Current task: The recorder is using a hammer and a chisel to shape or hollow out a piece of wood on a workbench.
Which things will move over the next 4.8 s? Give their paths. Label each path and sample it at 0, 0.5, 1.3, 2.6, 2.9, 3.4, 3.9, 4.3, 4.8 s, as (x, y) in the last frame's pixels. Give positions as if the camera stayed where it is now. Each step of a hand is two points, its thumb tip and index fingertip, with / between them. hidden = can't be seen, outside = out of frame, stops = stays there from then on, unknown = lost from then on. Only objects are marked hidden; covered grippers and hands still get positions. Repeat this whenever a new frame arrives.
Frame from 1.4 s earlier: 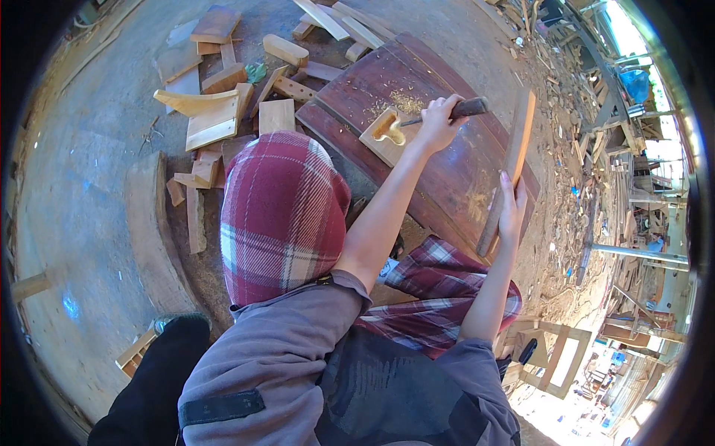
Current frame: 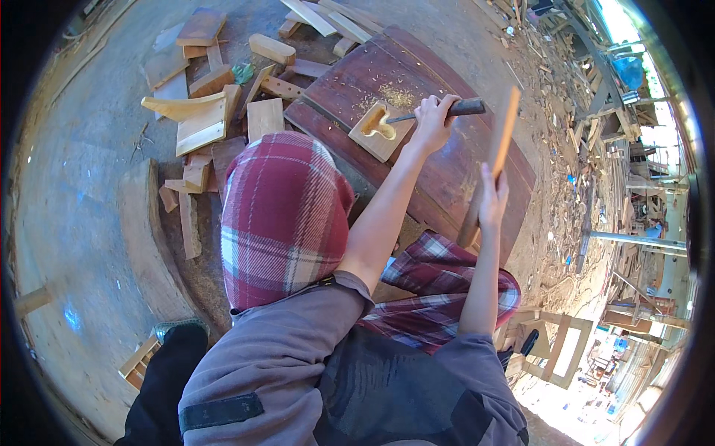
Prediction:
dark-handled chisel: (438, 111) (440, 114) (433, 112) (416, 98) (428, 110) (455, 125) (451, 117) stops
long wooden mallet stick: (495, 167) (502, 174) (504, 171) (448, 191) (469, 191) (477, 191) (480, 185) stops
left hand: (455, 116)/(459, 101) (457, 120)/(463, 104) (453, 117)/(458, 101) (430, 103)/(434, 87) (442, 117)/(452, 104) (471, 132)/(478, 117) (461, 126)/(462, 103) (464, 127)/(469, 109) (465, 125)/(468, 108)
right hand: (485, 166)/(485, 168) (494, 172)/(488, 175) (495, 168)/(493, 172) (453, 218)/(463, 195) (467, 219)/(478, 194) (466, 207)/(481, 187) (472, 203)/(486, 188) stops

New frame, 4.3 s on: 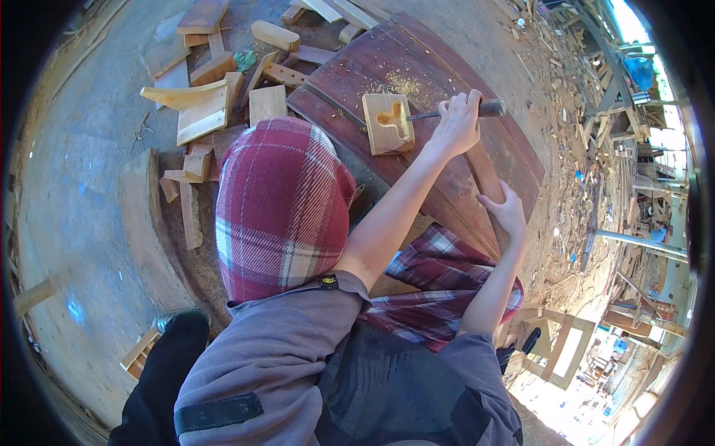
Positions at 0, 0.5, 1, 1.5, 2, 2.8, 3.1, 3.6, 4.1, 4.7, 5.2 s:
dark-handled chisel: (459, 111) (459, 110) (458, 110) (460, 114) (463, 117) (458, 109) (462, 107) (459, 95) (451, 100) (458, 111) (460, 110)
long wooden mallet stick: (488, 178) (489, 179) (497, 176) (527, 167) (534, 169) (543, 175) (530, 172) (513, 174) stops
left hand: (474, 119)/(479, 101) (476, 118)/(478, 100) (474, 118)/(478, 100) (477, 121)/(482, 104) (479, 123)/(487, 109) (477, 116)/(487, 95) (481, 112)/(491, 89) (480, 100)/(496, 80) (470, 104)/(482, 80) (475, 118)/(493, 94) (473, 120)/(493, 89)
right hand: (479, 198)/(497, 181) (481, 198)/(497, 182) (489, 196)/(503, 181) (511, 171)/(523, 168) (517, 172)/(525, 172) (528, 174)/(535, 176) (520, 172)/(525, 174) (501, 179)/(509, 178) stops

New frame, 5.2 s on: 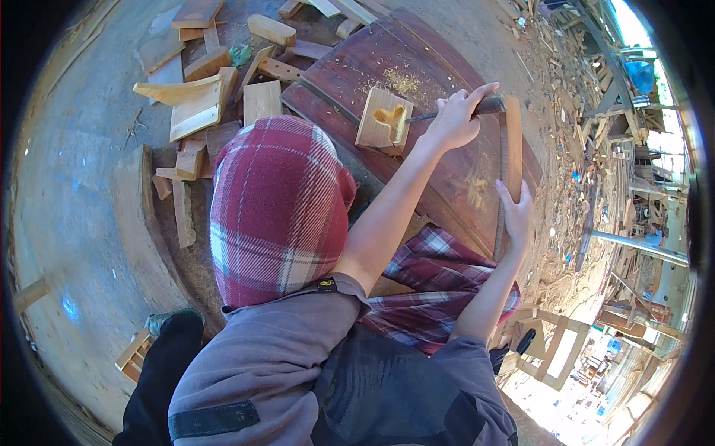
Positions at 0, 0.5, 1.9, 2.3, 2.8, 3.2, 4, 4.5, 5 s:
long wooden mallet stick: (511, 177) (534, 173) (539, 173) (533, 171) (534, 173) (507, 164) (523, 168) (510, 165) (535, 170)
left hand: (472, 120)/(493, 89) (493, 118)/(475, 103) (499, 112)/(486, 100) (490, 108)/(478, 97) (488, 107)/(475, 95) (493, 112)/(480, 100) (495, 124)/(483, 108) stops
right hand: (499, 183)/(507, 183) (511, 178)/(520, 176) (523, 178)/(528, 175) (517, 177)/(526, 170) (520, 177)/(526, 174) (493, 169)/(505, 164) (507, 167)/(516, 168) (494, 166)/(504, 164) (513, 167)/(517, 171)

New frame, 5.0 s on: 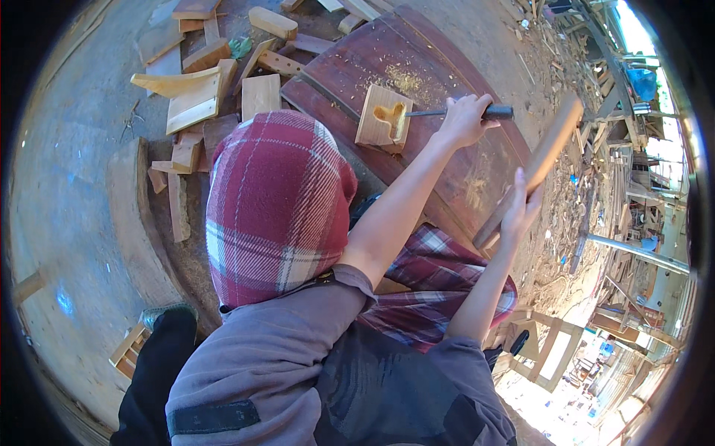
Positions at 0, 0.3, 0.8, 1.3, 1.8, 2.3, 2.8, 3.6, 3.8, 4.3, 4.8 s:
dark-handled chisel: (463, 113) (454, 112) (458, 105) (460, 106) (462, 108) (455, 87) (461, 112) (460, 107) (461, 108) (460, 105) (459, 94)
long wooden mallet stick: (534, 173) (521, 169) (528, 174) (525, 174) (534, 172) (527, 170) (524, 171) (538, 175) (510, 171) (547, 179) (538, 175)
left hand: (499, 126)/(489, 108) (489, 124)/(480, 109) (492, 113)/(482, 98) (493, 114)/(484, 99) (497, 119)/(487, 103) (484, 89)/(471, 76) (493, 123)/(485, 110) (493, 116)/(484, 104) (493, 116)/(484, 105) (492, 115)/(484, 102) (489, 100)/(483, 88)
right hand: (512, 170)/(516, 174) (507, 168)/(509, 170) (512, 177)/(513, 178) (511, 178)/(514, 179) (516, 174)/(518, 177) (511, 173)/(515, 176) (508, 174)/(513, 175) (527, 174)/(523, 177) (502, 171)/(502, 171) (532, 176)/(527, 174) (524, 179)/(528, 178)

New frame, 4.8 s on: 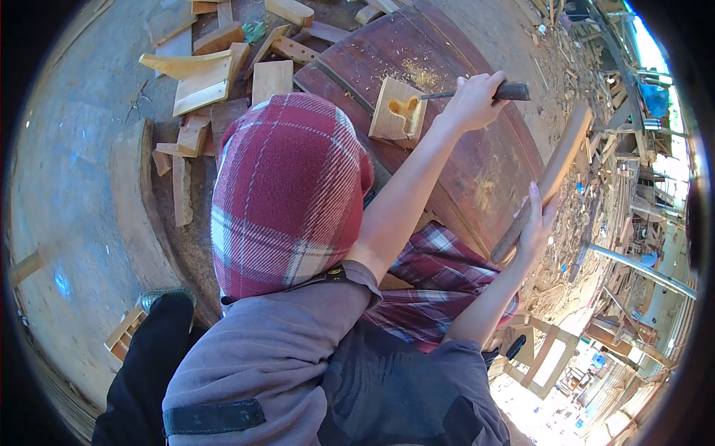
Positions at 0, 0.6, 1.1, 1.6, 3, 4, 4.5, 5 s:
dark-handled chisel: (477, 93) (474, 98) (472, 96) (474, 98) (471, 89) (473, 82) (476, 84) (471, 80)
long wooden mallet stick: (551, 182) (548, 184) (549, 185) (554, 184) (546, 170) (534, 135) (529, 130) (547, 130)
left hand: (507, 101)/(502, 89) (502, 104)/(496, 93) (500, 101)/(494, 91) (504, 104)/(497, 94) (499, 94)/(493, 82) (494, 83)/(491, 68) (492, 89)/(496, 74) (487, 83)/(486, 66)
right hand: (537, 185)/(540, 183) (533, 186)/(534, 188) (535, 187)/(534, 189) (537, 186)/(534, 183) (529, 174)/(532, 170) (520, 128)/(526, 130) (522, 123)/(528, 128) (533, 122)/(531, 129)

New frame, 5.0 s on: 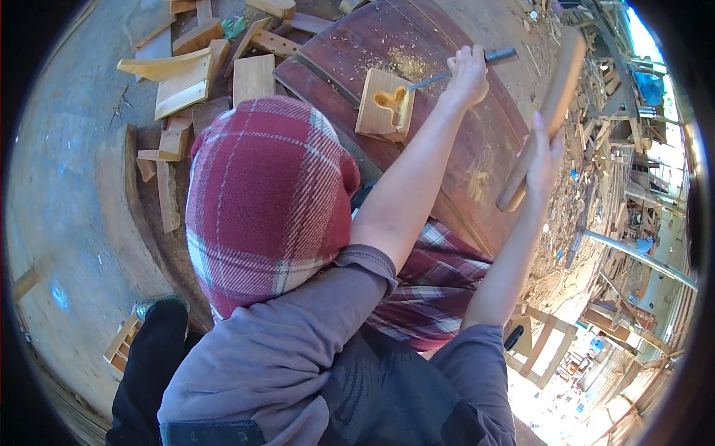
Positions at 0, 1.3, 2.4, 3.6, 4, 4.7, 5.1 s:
dark-handled chisel: (466, 69) (467, 80) (467, 83) (470, 84) (475, 82) (470, 80) (466, 79)
long wooden mallet stick: (547, 123) (534, 150) (532, 145) (557, 152) (562, 163) (550, 160) (551, 160)
left hand: (483, 72)/(482, 55) (495, 79)/(484, 72) (491, 82)/(483, 75) (497, 87)/(492, 80) (501, 85)/(494, 76) (497, 82)/(487, 72) (494, 81)/(483, 70)
right hand: (532, 114)/(530, 121) (522, 147)/(517, 153) (520, 141)/(521, 144) (523, 150)/(526, 152) (549, 159)/(546, 160) (537, 157)/(537, 164) (539, 159)/(535, 162)

